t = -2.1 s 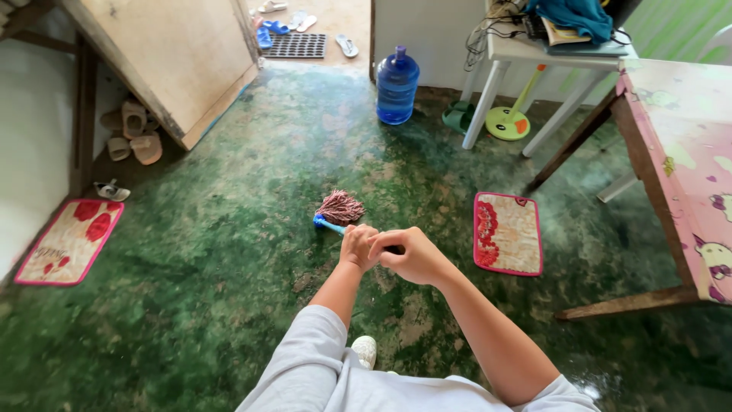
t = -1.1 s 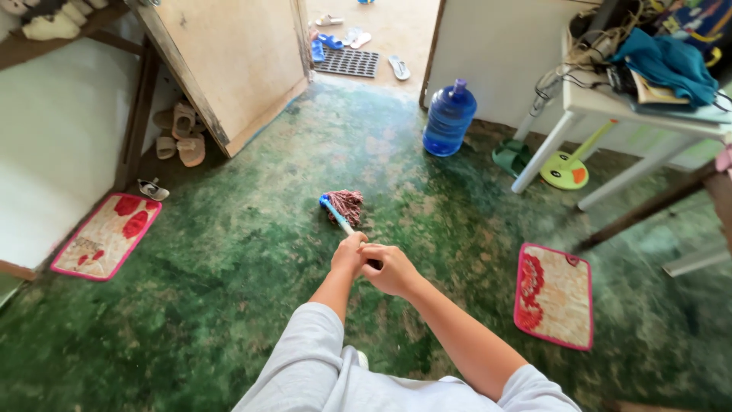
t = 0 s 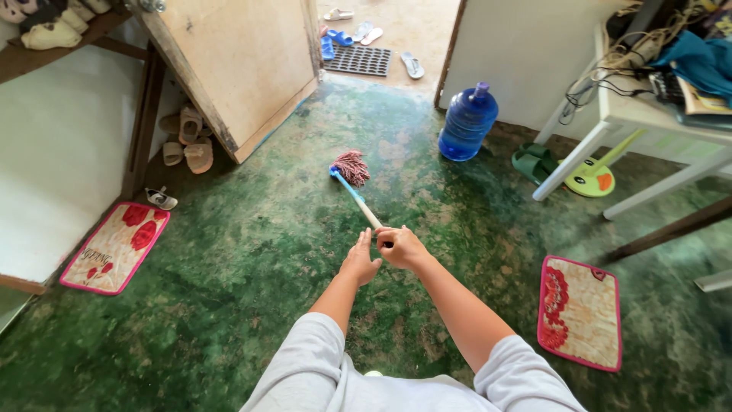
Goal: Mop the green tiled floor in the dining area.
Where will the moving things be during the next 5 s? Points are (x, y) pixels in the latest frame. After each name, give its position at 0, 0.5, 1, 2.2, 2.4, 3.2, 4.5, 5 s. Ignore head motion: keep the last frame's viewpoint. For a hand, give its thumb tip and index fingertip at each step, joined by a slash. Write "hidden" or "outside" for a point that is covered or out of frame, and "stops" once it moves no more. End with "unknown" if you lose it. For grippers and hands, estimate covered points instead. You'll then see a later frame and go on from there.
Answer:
string mop with blue and white handle: (357, 197) (392, 243) (421, 283) (399, 144) (399, 140) (404, 177) (436, 203) (431, 138)
left hand: (381, 262)/(367, 227) (429, 279)/(425, 275) (472, 303)/(467, 301) (400, 211)/(388, 192) (398, 207)/(388, 188) (407, 229)/(410, 206) (438, 255)/(445, 241) (420, 205)/(424, 199)
right hand: (382, 247)/(381, 249) (431, 306)/(427, 303) (484, 351)/(476, 349) (404, 202)/(397, 196) (403, 201)/(397, 196) (419, 238)/(410, 238) (448, 281)/(444, 280) (441, 198)/(430, 193)

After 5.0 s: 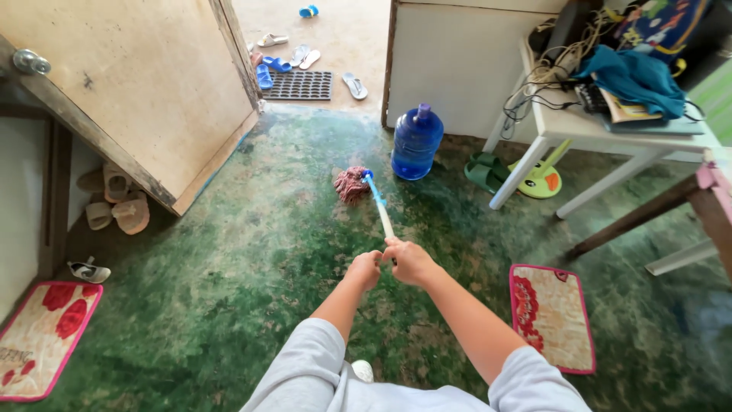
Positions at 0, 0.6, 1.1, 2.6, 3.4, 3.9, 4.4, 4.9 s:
string mop with blue and white handle: (377, 199) (372, 151) (376, 170) (412, 239) (394, 136) (395, 141) (412, 184) (451, 244)
left hand: (377, 267)/(381, 258) (358, 233)/(358, 233) (372, 239)/(371, 233) (425, 283)/(425, 280) (393, 205)/(390, 187) (391, 207)/(388, 190) (423, 246)/(426, 217) (486, 278)/(484, 274)
right hand: (397, 264)/(385, 259) (385, 205)/(374, 204) (389, 224)/(385, 226) (424, 315)/(422, 312) (397, 179)/(395, 175) (405, 198)/(398, 194) (439, 252)/(428, 248) (511, 297)/(502, 296)

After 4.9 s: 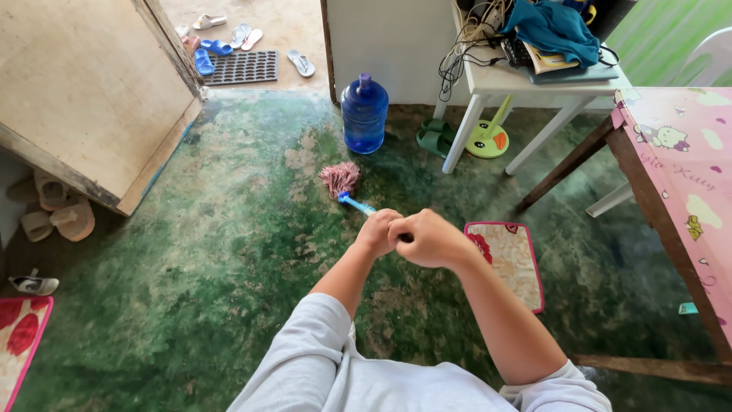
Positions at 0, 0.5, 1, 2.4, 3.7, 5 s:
string mop with blue and white handle: (357, 205) (330, 224) (284, 185) (206, 134) (191, 256) (120, 151)
left hand: (402, 234)/(400, 231) (387, 236)/(384, 237) (328, 216)/(327, 214) (244, 205)/(233, 184) (266, 238)/(262, 242) (183, 209)/(163, 191)
right hand: (403, 245)/(396, 245) (386, 251)/(376, 250) (329, 228)/(324, 227) (231, 163)/(230, 165) (244, 262)/(231, 265) (170, 178)/(168, 179)

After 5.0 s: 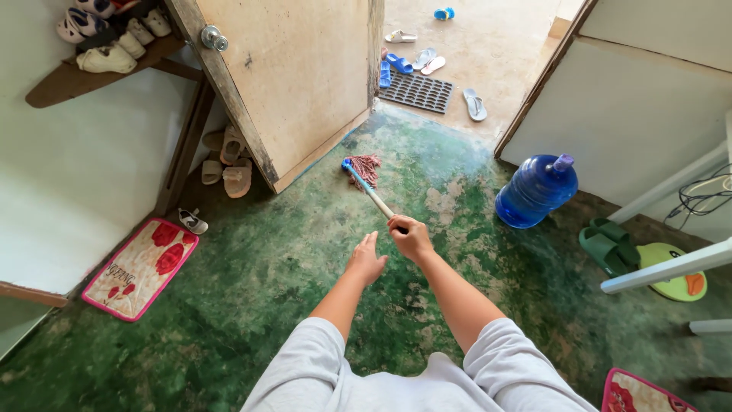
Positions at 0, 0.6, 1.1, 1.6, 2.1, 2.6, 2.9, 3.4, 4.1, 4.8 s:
string mop with blue and white handle: (365, 187) (390, 223) (412, 285) (415, 331) (413, 278) (395, 194) (384, 162) (382, 149) (414, 196) (460, 255)
left hand: (386, 258)/(373, 230) (409, 272)/(395, 234) (461, 298)/(457, 295) (493, 315)/(488, 314) (488, 266)/(483, 270) (414, 229)/(416, 218) (389, 217)/(385, 208) (384, 214)/(380, 193) (432, 246)/(428, 224) (476, 300)/(476, 288)
right hand: (394, 229)/(391, 229) (421, 268)/(415, 265) (474, 333)/(468, 332) (552, 315)/(555, 343) (523, 268)/(512, 278) (411, 235)/(418, 240) (384, 203)/(390, 207) (384, 205)/(381, 199) (425, 258)/(426, 259) (483, 331)/(471, 324)

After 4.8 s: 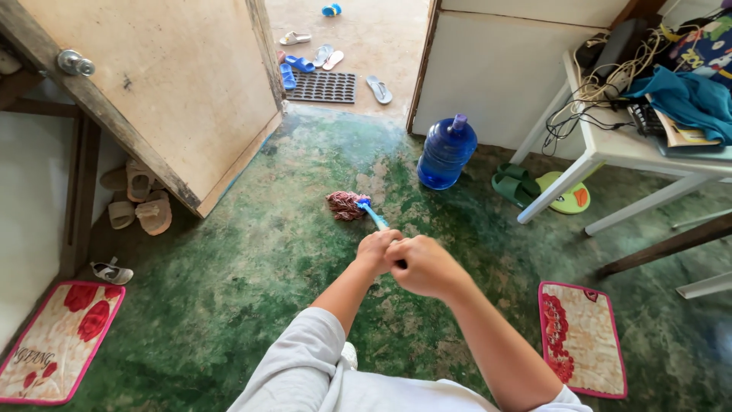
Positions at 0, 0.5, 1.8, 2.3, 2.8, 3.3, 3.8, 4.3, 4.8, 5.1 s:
string mop with blue and white handle: (373, 215) (369, 178) (361, 109) (370, 147) (362, 190) (350, 171) (333, 126) (317, 106) (312, 110) (306, 134)
left hand: (402, 253)/(400, 243) (382, 227)/(376, 200) (356, 171)/(355, 157) (390, 188)/(394, 179) (414, 215)/(411, 212) (397, 204)/(397, 197) (357, 171)/(354, 149) (333, 161)/(323, 142) (329, 172)/(317, 155) (331, 175)/(324, 156)
right hand: (399, 269)/(389, 267) (378, 225)/(376, 226) (357, 156)/(355, 155) (377, 188)/(373, 190) (405, 215)/(401, 217) (390, 203)/(384, 201) (364, 155)/(350, 143) (333, 142)/(325, 131) (321, 153)/(315, 147) (315, 170)/(310, 168)

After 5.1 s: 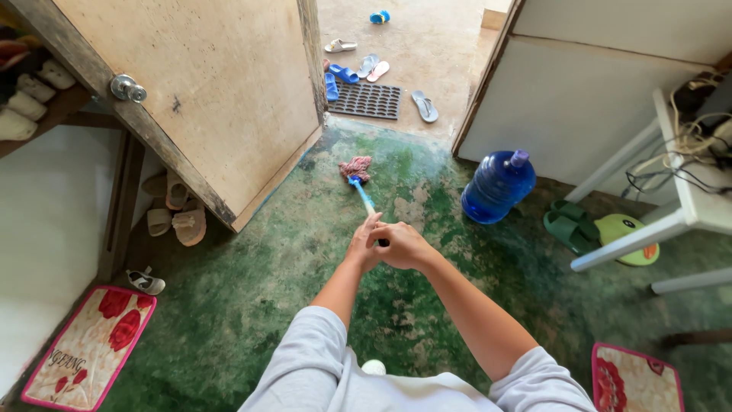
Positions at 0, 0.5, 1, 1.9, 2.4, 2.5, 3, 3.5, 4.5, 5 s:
string mop with blue and white handle: (365, 198) (362, 278) (341, 295) (314, 163) (313, 149) (313, 152) (303, 192) (291, 287) (248, 281) (246, 218)
left hand: (386, 240)/(379, 217) (414, 285)/(407, 290) (390, 300)/(380, 310) (326, 239)/(317, 219) (314, 223)/(305, 203) (315, 224)/(305, 202) (326, 244)/(314, 213) (340, 298)/(332, 295) (299, 310)/(291, 309) (261, 293)/(255, 265)
right hand: (375, 250)/(369, 245) (404, 334)/(397, 332) (377, 357)/(375, 359) (323, 205)/(320, 208) (321, 200)/(314, 197) (322, 204)/(314, 201) (319, 240)/(310, 235) (310, 350)/(306, 350) (263, 358)/(263, 361) (266, 263)/(263, 260)

